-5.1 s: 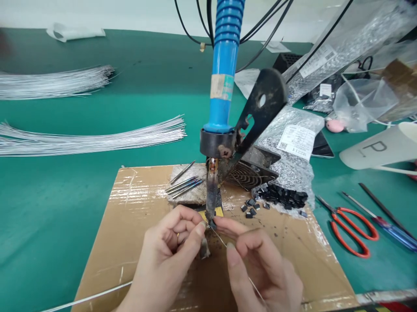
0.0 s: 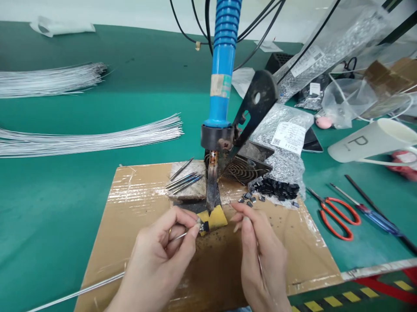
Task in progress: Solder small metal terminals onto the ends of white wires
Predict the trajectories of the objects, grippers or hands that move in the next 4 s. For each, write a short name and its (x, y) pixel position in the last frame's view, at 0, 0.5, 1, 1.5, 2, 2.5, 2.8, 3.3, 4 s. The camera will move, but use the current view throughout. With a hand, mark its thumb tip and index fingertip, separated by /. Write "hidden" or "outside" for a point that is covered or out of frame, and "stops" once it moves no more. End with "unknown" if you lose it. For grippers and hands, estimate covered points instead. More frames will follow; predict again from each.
white wire pair with small black connector: (119, 276) (133, 268) (132, 265) (131, 267) (131, 269) (131, 269) stops
thin silver solder wire: (260, 264) (248, 268) (236, 260) (237, 263) (239, 262) stops
left hand: (198, 228)/(196, 235) (205, 226)/(204, 238) (203, 221)/(200, 234) (201, 219)/(199, 229) (200, 218)/(200, 227) stops
right hand: (245, 223)/(232, 207) (231, 232)/(233, 251) (221, 234)/(227, 250) (221, 233)/(224, 246) (223, 231)/(226, 245) (225, 230)/(228, 245) stops

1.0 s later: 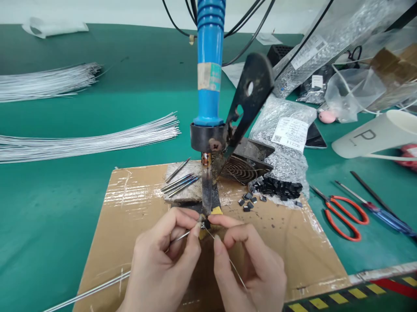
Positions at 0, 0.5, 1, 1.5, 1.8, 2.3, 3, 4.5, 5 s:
white wire pair with small black connector: (123, 277) (122, 279) (123, 280) (122, 281) (121, 282) (119, 283) (119, 281) (117, 283) (116, 290)
left hand: (199, 226)/(197, 240) (198, 223)/(196, 234) stops

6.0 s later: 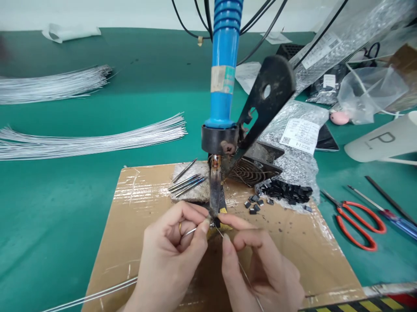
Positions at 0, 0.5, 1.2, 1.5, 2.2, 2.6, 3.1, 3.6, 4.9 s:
white wire pair with small black connector: (128, 283) (126, 283) (125, 284) (125, 284) (123, 286) (124, 285) (119, 289) (124, 291) (140, 284)
thin silver solder wire: (244, 273) (245, 273) (244, 272) (244, 272) (246, 272) (245, 273) (246, 273) (255, 269) (250, 282)
left hand: (205, 220)/(203, 232) (205, 220)/(203, 234) (210, 222)/(205, 235) (210, 219)/(206, 232) (211, 220)/(207, 233) (208, 221)/(206, 233) (212, 222)/(206, 232) (217, 225)/(208, 237) (208, 242)/(212, 252)
right hand: (228, 238)/(232, 254) (227, 238)/(231, 253) (227, 238)/(231, 252) (227, 238)/(230, 252) (227, 237)/(231, 253) (228, 238)/(229, 253) (229, 236)/(230, 251) (238, 227)/(232, 225) (223, 232)/(226, 256)

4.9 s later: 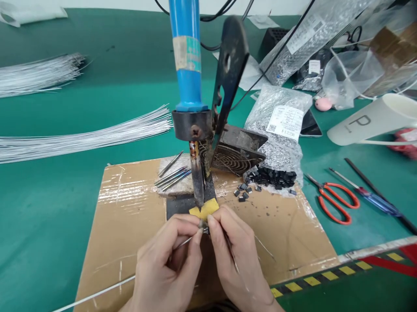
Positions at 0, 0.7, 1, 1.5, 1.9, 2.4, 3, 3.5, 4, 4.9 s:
white wire pair with small black connector: (127, 280) (114, 278) (99, 280) (77, 285) (80, 284) (110, 274) (124, 266) (121, 267) stops
thin silver solder wire: (236, 264) (243, 258) (252, 252) (251, 254) (243, 262) (252, 262) (235, 255) (232, 254) (233, 255) (234, 257)
small yellow sponge: (205, 210) (205, 214) (201, 216) (192, 224) (200, 219) (205, 206) stops
left hand: (196, 232)/(200, 241) (188, 225)/(186, 232) (174, 220)/(174, 229) (161, 218)/(160, 227) (172, 216)/(169, 225) (190, 221)/(191, 234) (192, 218)/(195, 224) (192, 217)/(195, 223) (193, 217)/(194, 228) (192, 216)/(194, 228)
right hand: (211, 221)/(214, 243) (219, 209)/(219, 206) (218, 212)/(220, 214) (214, 219)/(221, 221) (213, 218)/(217, 219) (235, 220)/(229, 221) (217, 226)/(221, 241) (216, 225)/(220, 240) (216, 226)/(222, 244) (216, 228)/(222, 244)

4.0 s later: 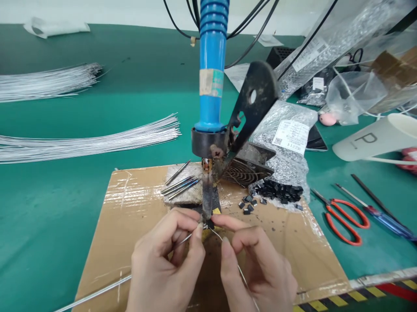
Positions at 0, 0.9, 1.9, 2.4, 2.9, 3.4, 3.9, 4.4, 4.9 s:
white wire pair with small black connector: (125, 279) (125, 281) (123, 282) (122, 282) (122, 283) (121, 284) (114, 289) stops

